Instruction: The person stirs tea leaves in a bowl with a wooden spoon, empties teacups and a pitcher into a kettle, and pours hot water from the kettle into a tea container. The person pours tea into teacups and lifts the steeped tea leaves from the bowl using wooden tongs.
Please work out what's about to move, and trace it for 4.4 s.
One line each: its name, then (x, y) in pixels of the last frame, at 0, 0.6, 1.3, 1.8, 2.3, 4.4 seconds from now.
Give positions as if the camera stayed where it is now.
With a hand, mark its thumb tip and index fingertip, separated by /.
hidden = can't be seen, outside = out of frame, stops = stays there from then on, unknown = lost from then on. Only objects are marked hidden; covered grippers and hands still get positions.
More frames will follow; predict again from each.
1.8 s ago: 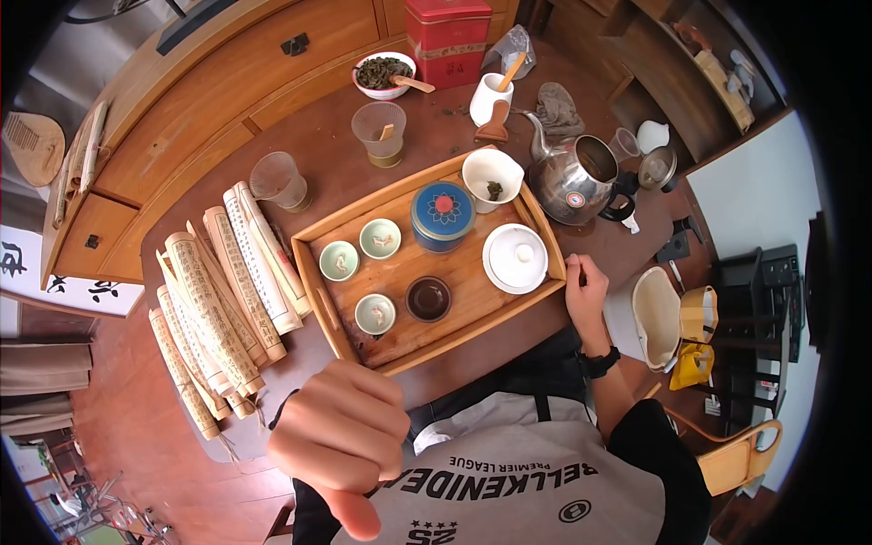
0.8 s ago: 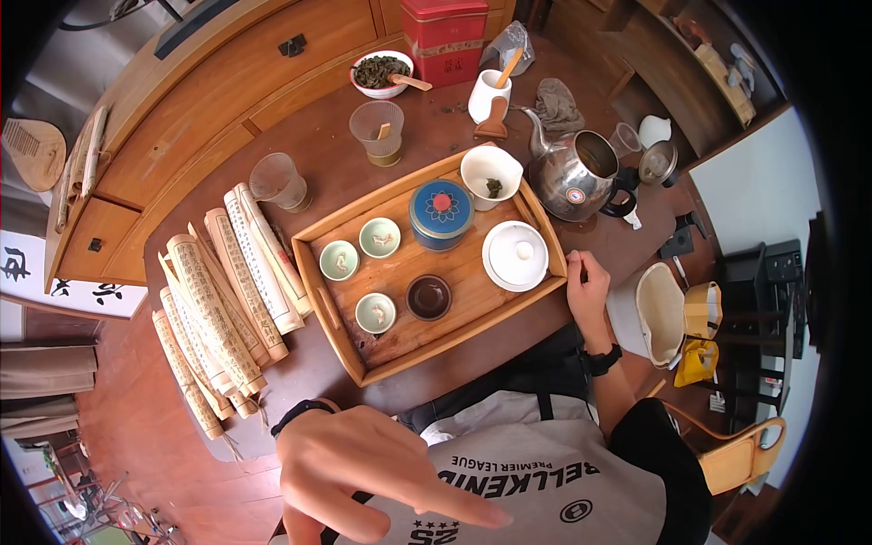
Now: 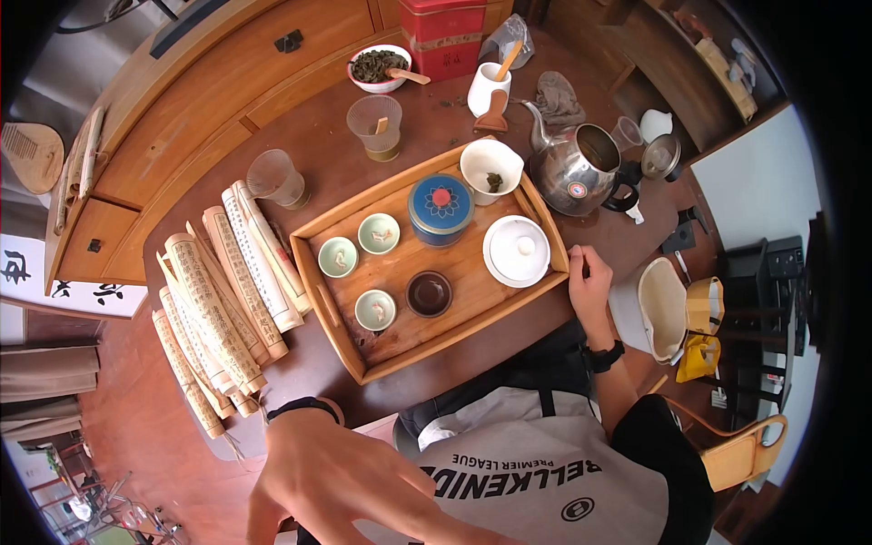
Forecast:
left hand: outside outside outside outside (225, 526)/outside outside

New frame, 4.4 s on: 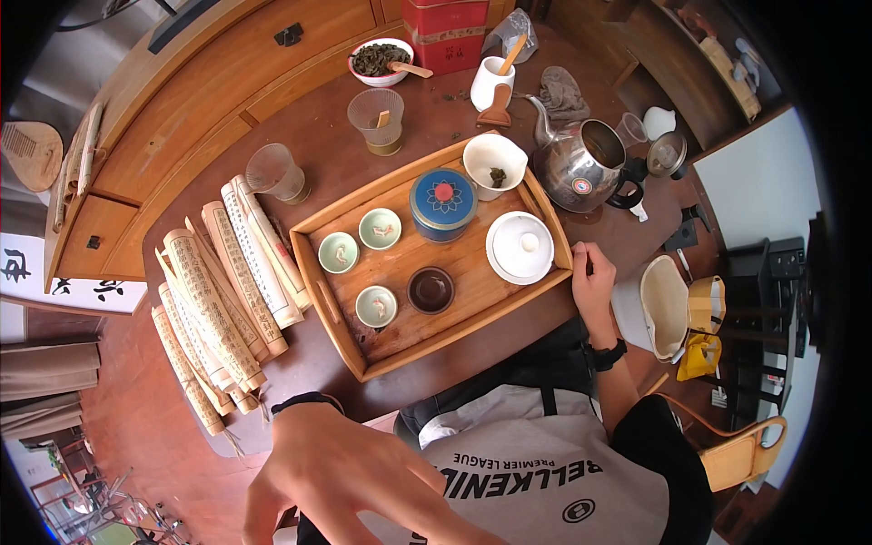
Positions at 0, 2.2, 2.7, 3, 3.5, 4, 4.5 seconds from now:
left hand: outside outside outside outside outside (225, 505)/(345, 495) (188, 228)/(224, 325)

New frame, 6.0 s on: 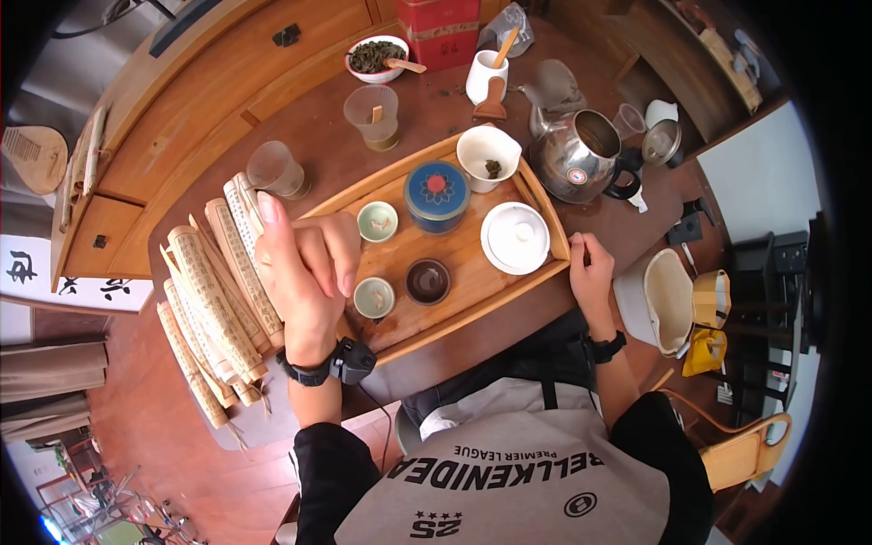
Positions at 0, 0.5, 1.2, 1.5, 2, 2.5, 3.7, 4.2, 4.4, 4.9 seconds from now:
left hand: (257, 206)/(312, 295) (265, 203)/(301, 289) (290, 236)/(291, 253) (301, 256)/(288, 257) (299, 264)/(288, 250) (291, 264)/(296, 247) (292, 263)/(290, 242) (302, 262)/(293, 238) (305, 261)/(294, 238) (310, 261)/(295, 240)

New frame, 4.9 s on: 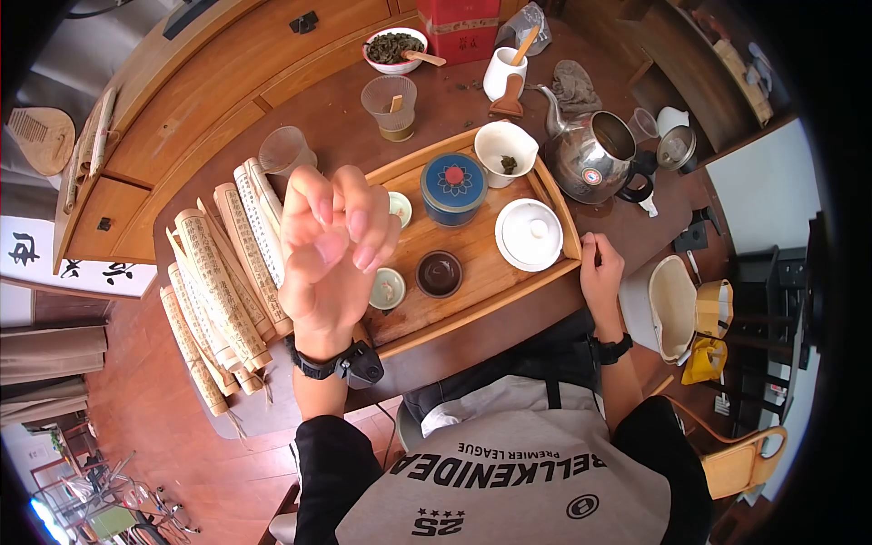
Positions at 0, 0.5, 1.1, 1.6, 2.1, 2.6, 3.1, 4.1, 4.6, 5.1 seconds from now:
left hand: (332, 242)/(315, 220) (339, 248)/(317, 220) (344, 252)/(315, 222) (347, 259)/(315, 223) (343, 255)/(319, 222) (383, 251)/(336, 222) (450, 234)/(429, 216) (488, 261)/(489, 262) (425, 262)/(430, 265) (370, 280)/(379, 282)

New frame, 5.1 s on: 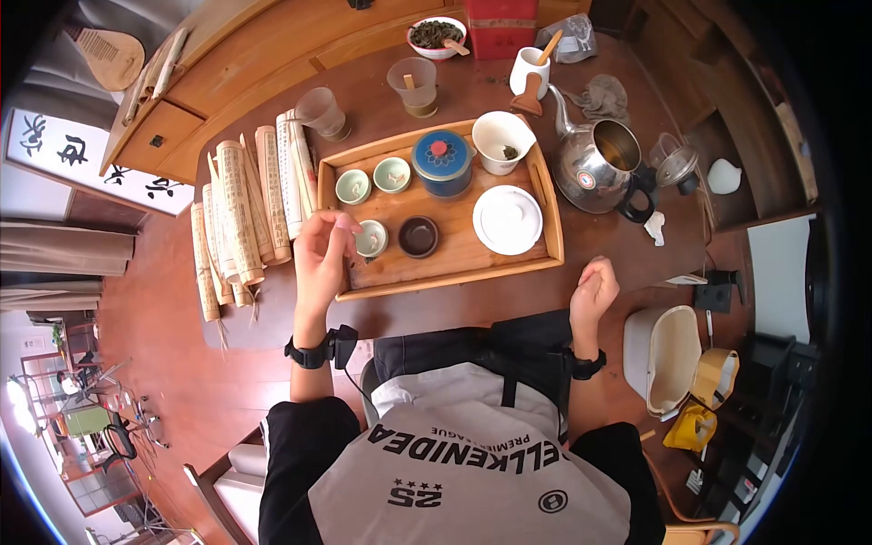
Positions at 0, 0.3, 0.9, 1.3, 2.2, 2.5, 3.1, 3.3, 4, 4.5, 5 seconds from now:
blue tea canister lid with red knob: (440, 153) (440, 153) (440, 153) (444, 155) (448, 152) (451, 152) (446, 154) (445, 154) (454, 152) (510, 135) (506, 136)
left hand: (344, 218)/(352, 223) (381, 248)/(371, 241) (446, 191)/(435, 158) (460, 184)/(444, 134) (471, 183)/(456, 130) (471, 183)/(456, 129) (445, 150)/(427, 132) (446, 142)/(428, 130) (455, 144)/(435, 140) (515, 132)/(502, 109) (503, 110)/(483, 108)
right hand: (595, 271)/(585, 274) (591, 272)/(585, 279) (590, 266)/(577, 260) (588, 256)/(573, 259) (653, 180)/(674, 150) (621, 166)/(629, 141) (614, 170)/(627, 140) stops

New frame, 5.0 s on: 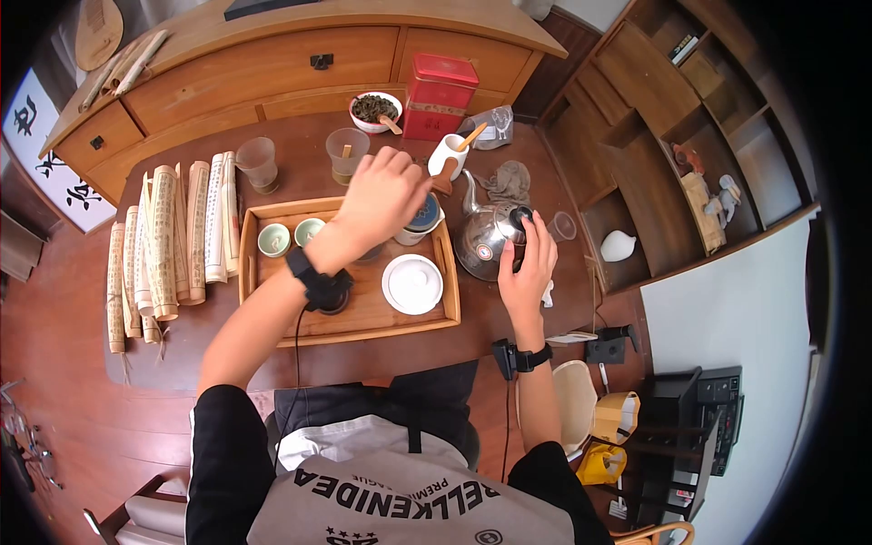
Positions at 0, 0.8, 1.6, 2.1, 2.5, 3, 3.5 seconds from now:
stainless steel kettle: (492, 238) (492, 238) (502, 245) (491, 255) (459, 250) (439, 248) (437, 248)
left hand: (425, 189)/(409, 185) (230, 143)/(230, 181) (220, 171)/(203, 208) (218, 179)/(202, 215) (211, 187)/(207, 213) (212, 186)/(199, 218) (216, 190)/(203, 224)
right hand: (512, 244)/(526, 219) (552, 239)/(538, 237) (564, 239)/(558, 242) (584, 224)/(576, 233) (545, 207)/(546, 212) (516, 201)/(529, 202) (509, 201)/(521, 198)

